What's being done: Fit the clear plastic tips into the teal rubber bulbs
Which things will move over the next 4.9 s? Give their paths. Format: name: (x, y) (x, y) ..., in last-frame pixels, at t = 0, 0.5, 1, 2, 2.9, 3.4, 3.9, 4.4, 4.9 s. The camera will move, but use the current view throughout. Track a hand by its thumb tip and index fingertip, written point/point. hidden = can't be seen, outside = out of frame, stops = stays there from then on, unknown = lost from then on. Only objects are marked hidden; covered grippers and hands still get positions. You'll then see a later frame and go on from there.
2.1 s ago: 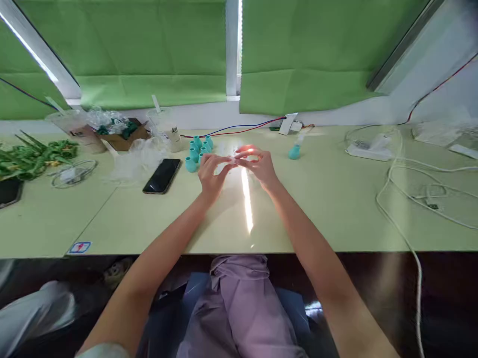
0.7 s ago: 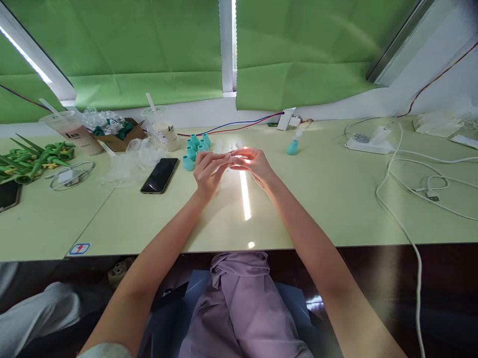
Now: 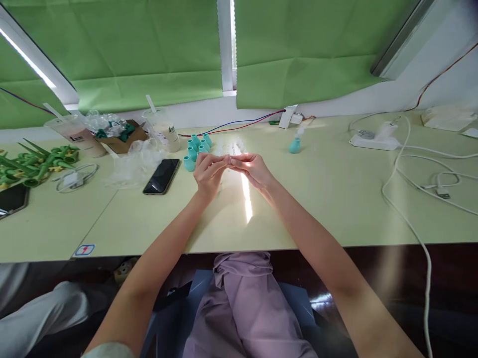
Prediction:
small white plastic nozzle: (230, 161) (228, 162) (229, 163) (276, 149) (274, 161) stops
left hand: (230, 165)/(229, 162) (227, 164)/(227, 163) (229, 166)/(230, 164) (208, 147)/(207, 144) (217, 154)/(220, 154) (219, 158)/(223, 153) (212, 152)/(216, 143) (222, 156)/(230, 154) (225, 156)/(231, 161)
right hand: (232, 161)/(229, 158) (230, 161)/(229, 160) (230, 161)/(229, 161) (277, 148)/(275, 147) (221, 166)/(221, 165) (233, 157)/(228, 157) unknown

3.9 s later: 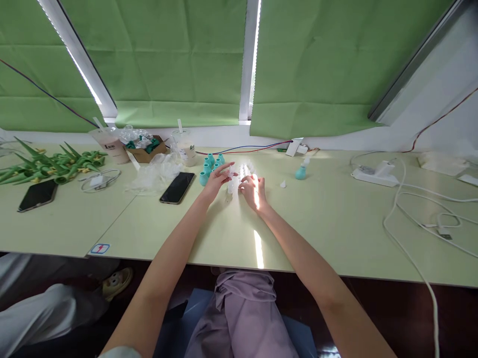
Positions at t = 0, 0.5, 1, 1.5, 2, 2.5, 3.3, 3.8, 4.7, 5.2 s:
small white plastic nozzle: (283, 184) (283, 184) (283, 184) (283, 184) (283, 184) (283, 184) (258, 177) (255, 177) (252, 179) (252, 183)
clear plastic tip: (232, 175) (238, 178) (241, 178) (242, 179) (236, 180) (235, 178) (247, 180) (246, 178) (247, 180) (248, 183)
left hand: (230, 170)/(234, 164) (239, 175)/(245, 174) (242, 176)/(246, 180) (244, 177)/(248, 182) (239, 174)/(241, 179) (235, 171)/(239, 176) (246, 180)/(250, 177) (245, 174)/(248, 177) (244, 174)/(239, 183) (248, 181)/(244, 186)

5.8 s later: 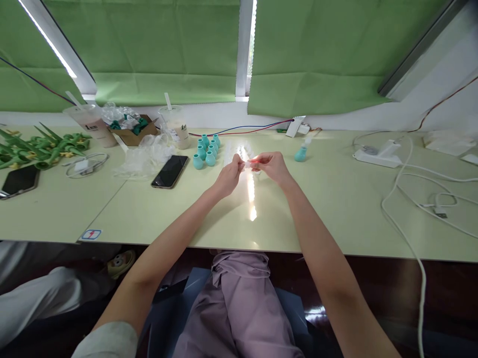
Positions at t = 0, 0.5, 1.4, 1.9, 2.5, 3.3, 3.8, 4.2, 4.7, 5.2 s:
teal rubber bulb: (198, 161) (198, 161) (197, 158) (203, 151) (234, 166) (236, 170) (239, 170) (225, 156) (242, 160) (278, 153)
small white plastic nozzle: (249, 164) (248, 166) (254, 164) (252, 158) (244, 163) (244, 169) (246, 168) (231, 150) (237, 154) (281, 143)
clear plastic tip: (244, 164) (245, 166) (252, 159) (251, 154) (249, 160) (249, 168) (251, 167) (234, 145) (235, 148) (284, 134)
left hand: (246, 165)/(240, 168) (245, 166)/(242, 169) (201, 157)/(188, 150) (211, 149)/(210, 141) (242, 167)/(239, 162) (246, 173)/(242, 168) (248, 174)/(243, 167) (234, 153)/(234, 154) (237, 157)/(235, 143) (199, 148)/(193, 145)
right hand: (248, 165)/(250, 163) (246, 167)/(249, 165) (256, 155)/(254, 152) (257, 153)/(251, 150) (246, 162)/(246, 159) (246, 169)/(244, 168) (245, 170)/(245, 167) (245, 157)/(255, 136) (238, 167)/(238, 157) (276, 150)/(279, 149)

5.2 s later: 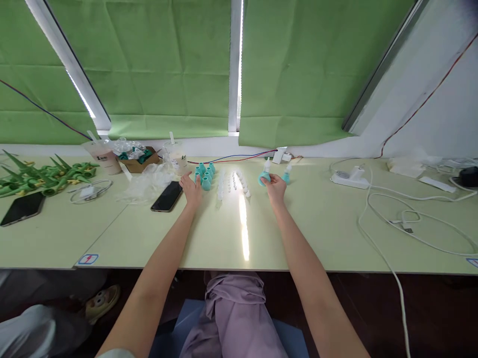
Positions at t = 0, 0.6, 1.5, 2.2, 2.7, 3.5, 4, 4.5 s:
teal rubber bulb: (264, 179) (291, 180) (290, 182) (289, 181) (290, 180) (287, 180) (287, 182) (287, 185)
small white plastic nozzle: (267, 170) (294, 173) (292, 175) stops
clear plastic tip: (268, 163) (295, 168) stops
left hand: (198, 175)/(193, 172) (207, 182)/(200, 177) (208, 184)/(203, 181) (209, 183)/(206, 180) (209, 184)/(206, 180) (209, 183)/(205, 180) (209, 181)/(206, 179) (213, 179)/(210, 176)
right hand: (263, 177)/(266, 175) (289, 182)/(294, 178) (285, 184)/(294, 184) (284, 179)/(299, 172) (285, 181)/(296, 174) (281, 183)/(299, 174) (283, 188)/(292, 181) (282, 173)/(304, 159)

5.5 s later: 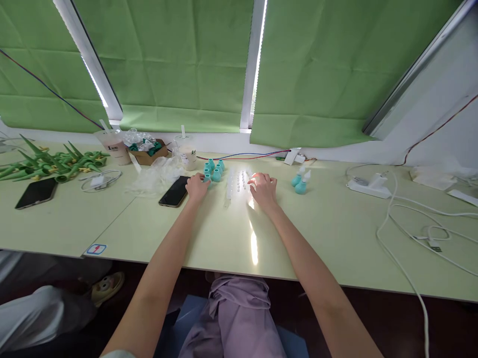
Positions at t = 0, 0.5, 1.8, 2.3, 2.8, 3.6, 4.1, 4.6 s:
small white plastic nozzle: (258, 194) (258, 194) (238, 181) (230, 185) (234, 186) (239, 188) stops
left hand: (209, 181)/(205, 179) (210, 181)/(207, 178) (239, 182)/(238, 182) (235, 183)/(232, 186) (237, 187)/(235, 189) (242, 190)/(239, 190) stops
right hand: (253, 184)/(249, 185) (258, 190)/(259, 188) (242, 186)/(242, 184) (248, 185)/(246, 187) (246, 178)/(246, 180) (241, 184)/(243, 186) (242, 185)/(241, 182) (243, 188)/(242, 184)

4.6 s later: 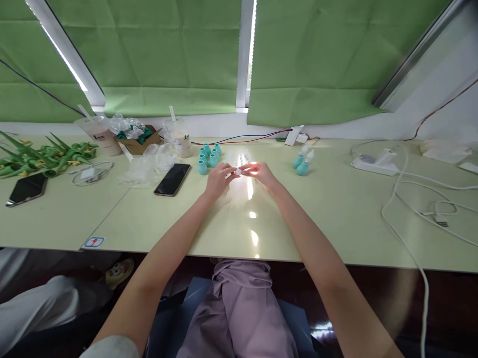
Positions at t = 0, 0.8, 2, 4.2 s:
small white plastic nozzle: (238, 172) (240, 173) (238, 166) (271, 171)
left hand: (239, 173)/(237, 173) (236, 174)/(239, 172) (236, 169)/(239, 163) (227, 169)/(224, 166)
right hand: (240, 172)/(239, 169) (241, 173)/(237, 170) (242, 165)/(232, 168) (236, 234)/(223, 226)

